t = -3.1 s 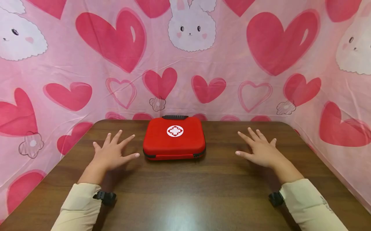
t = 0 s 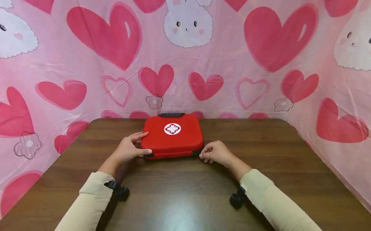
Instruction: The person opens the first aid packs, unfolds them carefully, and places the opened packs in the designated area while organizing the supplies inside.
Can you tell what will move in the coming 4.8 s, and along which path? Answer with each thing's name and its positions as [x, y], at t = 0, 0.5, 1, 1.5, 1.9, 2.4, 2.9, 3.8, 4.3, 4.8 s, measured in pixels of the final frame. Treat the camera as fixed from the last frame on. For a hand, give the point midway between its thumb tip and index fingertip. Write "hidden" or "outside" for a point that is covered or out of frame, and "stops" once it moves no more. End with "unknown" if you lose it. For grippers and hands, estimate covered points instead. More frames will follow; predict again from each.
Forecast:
red first aid case: [172, 135] [173, 135] [173, 136] [177, 142] [178, 143] [174, 140] [173, 140] [174, 140] [177, 142] [178, 147]
left hand: [148, 141] [150, 138] [150, 138] [152, 139] [152, 139] [141, 131] [151, 134] [154, 137] [157, 137] [160, 139]
right hand: [201, 158] [202, 158] [210, 153] [214, 143] [216, 141] [209, 151] [197, 162] [207, 157] [209, 144] [213, 137]

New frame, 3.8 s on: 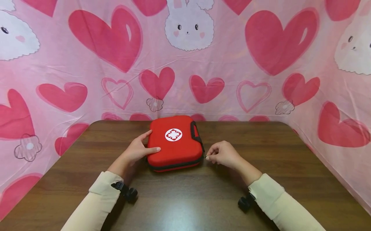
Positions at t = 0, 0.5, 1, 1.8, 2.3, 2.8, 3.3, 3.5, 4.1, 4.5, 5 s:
red first aid case: [175, 142] [177, 145] [178, 149] [173, 147] [173, 147] [173, 146] [174, 145] [175, 146] [175, 146] [176, 148] [176, 150]
left hand: [155, 139] [158, 140] [160, 142] [147, 134] [139, 140] [144, 141] [147, 141] [147, 140] [148, 140] [151, 139] [149, 142]
right hand: [207, 160] [209, 147] [214, 140] [210, 155] [210, 156] [206, 162] [203, 165] [205, 165] [213, 157] [214, 144] [215, 141]

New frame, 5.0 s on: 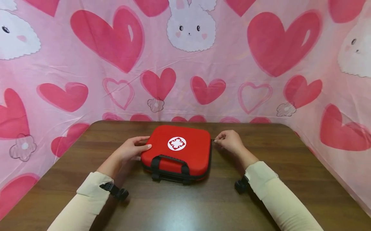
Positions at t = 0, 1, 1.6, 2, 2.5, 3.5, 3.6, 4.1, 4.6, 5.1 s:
red first aid case: [177, 151] [177, 149] [178, 146] stops
left hand: [149, 143] [143, 139] [153, 139] [154, 140] [155, 140] [153, 142] [153, 142] [154, 139] [153, 135] [152, 142]
right hand: [217, 142] [217, 160] [207, 172] [210, 170] [215, 158] [202, 143] [201, 144] [202, 147] [200, 149] [196, 156]

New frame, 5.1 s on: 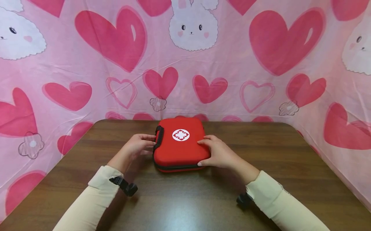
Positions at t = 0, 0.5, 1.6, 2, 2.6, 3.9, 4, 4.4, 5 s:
red first aid case: [181, 144] [181, 143] [181, 144] [182, 143] [183, 140] [197, 139] [198, 139] [200, 142] [202, 145]
left hand: [154, 141] [151, 145] [154, 153] [155, 153] [155, 152] [155, 150] [155, 149] [151, 148] [148, 149]
right hand: [198, 154] [196, 153] [190, 156] [191, 154] [197, 149] [227, 125] [233, 121] [249, 126] [260, 150]

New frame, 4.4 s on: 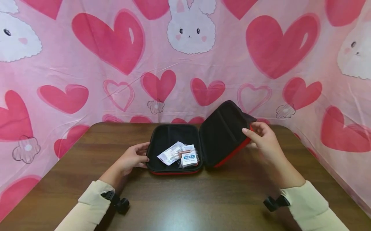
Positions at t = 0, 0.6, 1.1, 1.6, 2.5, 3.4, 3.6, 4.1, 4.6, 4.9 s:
small white and blue wipe packet: [189, 157] [189, 157] [189, 157] [189, 157] [189, 157] [187, 157] [187, 157] [187, 156] [191, 151] [198, 149]
right hand: [247, 128] [258, 152] [256, 164] [259, 159] [214, 148] [191, 158] [190, 160] [190, 159] [195, 153] [201, 150]

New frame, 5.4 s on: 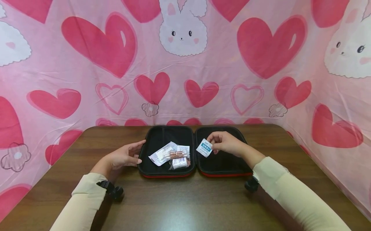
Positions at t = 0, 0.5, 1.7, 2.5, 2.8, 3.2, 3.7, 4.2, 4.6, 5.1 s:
small white and blue wipe packet: [205, 148] [216, 137] [232, 131] [230, 134] [226, 136] [222, 137] [219, 138] stops
right hand: [209, 147] [222, 138] [238, 131] [236, 134] [232, 135] [229, 137] stops

